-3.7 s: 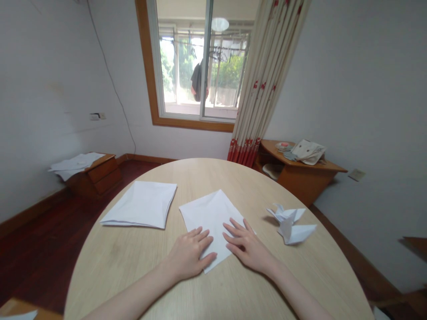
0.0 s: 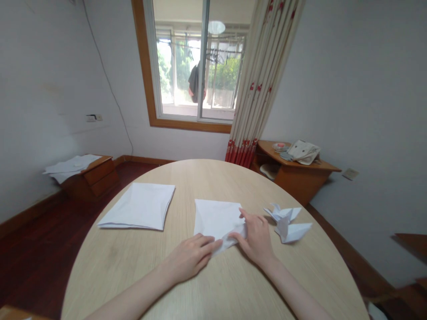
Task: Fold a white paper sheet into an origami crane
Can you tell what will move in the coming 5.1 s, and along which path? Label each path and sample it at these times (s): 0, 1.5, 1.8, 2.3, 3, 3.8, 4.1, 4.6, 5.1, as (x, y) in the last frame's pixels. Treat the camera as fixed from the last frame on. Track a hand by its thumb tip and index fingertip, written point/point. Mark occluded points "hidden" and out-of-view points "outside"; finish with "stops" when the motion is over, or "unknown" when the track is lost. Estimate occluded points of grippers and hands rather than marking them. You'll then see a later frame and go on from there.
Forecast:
white square paper sheet: (218, 224) (209, 226) stops
right hand: (232, 228)/(238, 209) (227, 231)/(230, 210) (227, 230)/(231, 210) (229, 230)/(231, 210) (228, 231)/(232, 238) (228, 246)/(232, 253) (229, 253)/(232, 259) (228, 269)/(232, 270) (229, 279)/(232, 283)

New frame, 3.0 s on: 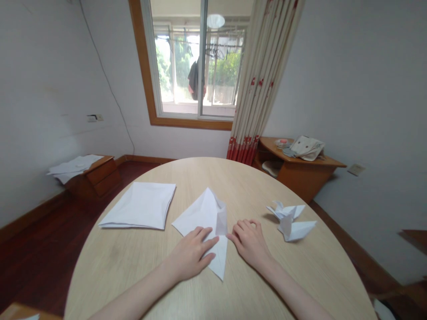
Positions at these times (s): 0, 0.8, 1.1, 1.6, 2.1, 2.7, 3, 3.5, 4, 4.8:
left hand: (214, 254)/(221, 239) (213, 252)/(220, 239) (212, 252)/(220, 239) (212, 251)/(220, 239) (212, 252)/(220, 239) (218, 262)/(216, 242) (217, 268)/(216, 235) (205, 265)/(219, 241) (210, 248)/(212, 231) (203, 233)/(201, 216)
right hand: (230, 230)/(234, 236) (229, 245)/(234, 253) (231, 252)/(234, 258) (230, 268)/(234, 270) (231, 279)/(234, 283) (223, 250)/(227, 261) (231, 240)/(220, 233) (229, 236)/(222, 236) (231, 232)/(231, 240) (224, 238)/(224, 247)

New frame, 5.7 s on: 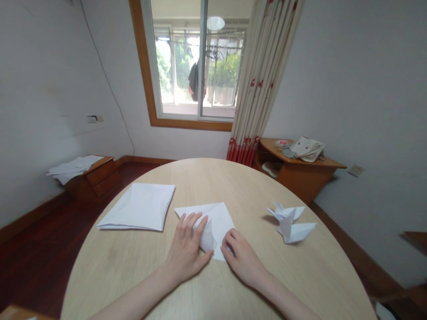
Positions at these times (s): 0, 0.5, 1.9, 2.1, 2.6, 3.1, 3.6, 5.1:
white square paper sheet: (211, 229) (212, 229) (215, 226) (218, 227) (220, 227) (220, 228) (220, 228) (221, 231)
left hand: (209, 245)/(208, 218) (208, 242)/(205, 214) (202, 238)/(199, 209) (201, 235)/(196, 208) stops
right hand: (225, 245)/(224, 251) (224, 247)/(225, 253) (224, 244)/(224, 247) (223, 246)/(222, 249) (212, 243)/(216, 245) (209, 244)/(214, 247) (214, 246)/(215, 249) (229, 270)/(234, 270)

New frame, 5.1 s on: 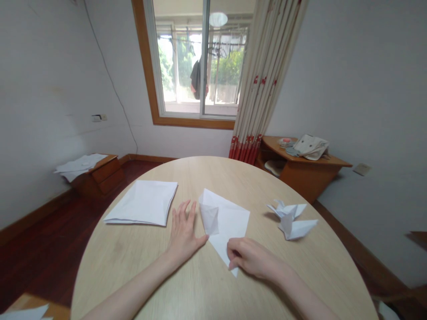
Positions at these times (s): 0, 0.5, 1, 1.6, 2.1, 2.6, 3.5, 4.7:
white square paper sheet: (223, 227) (223, 227) (223, 227) (219, 224) (216, 224) (214, 226) (215, 237) (217, 234)
left hand: (203, 231)/(197, 202) (203, 231)/(198, 202) (203, 231)/(202, 204) (206, 235)/(214, 218) (209, 237)/(214, 223) (197, 230)/(202, 224) (197, 229)/(191, 198) (189, 223)/(193, 198)
right hand: (230, 264)/(235, 264) (234, 271)/(238, 269) (234, 279)/(239, 270) (228, 232)/(229, 240) (226, 236)/(219, 230) (227, 237)/(218, 228) (232, 232)/(231, 209) (240, 223)/(252, 198)

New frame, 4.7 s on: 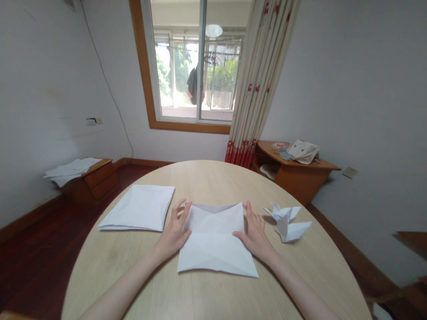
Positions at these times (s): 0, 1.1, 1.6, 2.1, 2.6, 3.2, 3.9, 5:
left hand: (187, 227)/(191, 202) (188, 227)/(199, 214) (199, 231)/(201, 224) (200, 239)/(206, 231) (205, 246)/(211, 230) (206, 251)/(207, 228) (199, 262)/(205, 227) (203, 270)/(206, 231)
right hand: (237, 227)/(249, 202) (246, 222)/(243, 205) (241, 227)/(231, 220) (226, 238)/(218, 231) (219, 245)/(211, 230) (217, 246)/(215, 227) (220, 271)/(218, 228) (226, 274)/(221, 229)

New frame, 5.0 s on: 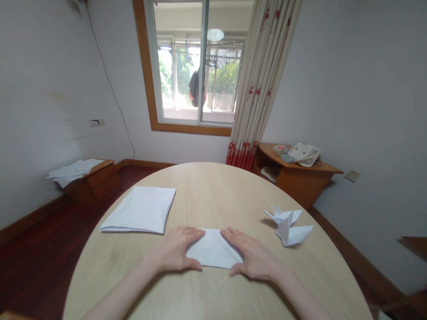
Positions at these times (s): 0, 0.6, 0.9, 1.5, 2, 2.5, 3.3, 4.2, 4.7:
white square paper sheet: (213, 246) (214, 246) (214, 246) (213, 246) (212, 247) (211, 246) (215, 255) stops
left hand: (204, 273)/(207, 234) (199, 258)/(207, 232) (199, 263)/(208, 233) (196, 242)/(206, 237) (190, 225)/(199, 213) (185, 234)/(203, 223) (199, 241)/(205, 237) (199, 253)/(197, 212) (199, 250)/(198, 211)
right hand: (226, 278)/(221, 232) (228, 261)/(222, 233) (230, 252)/(222, 234) (231, 245)/(225, 228) (230, 236)/(235, 210) (227, 243)/(228, 218) (231, 245)/(230, 217) (230, 255)/(234, 212) (232, 249)/(236, 209)

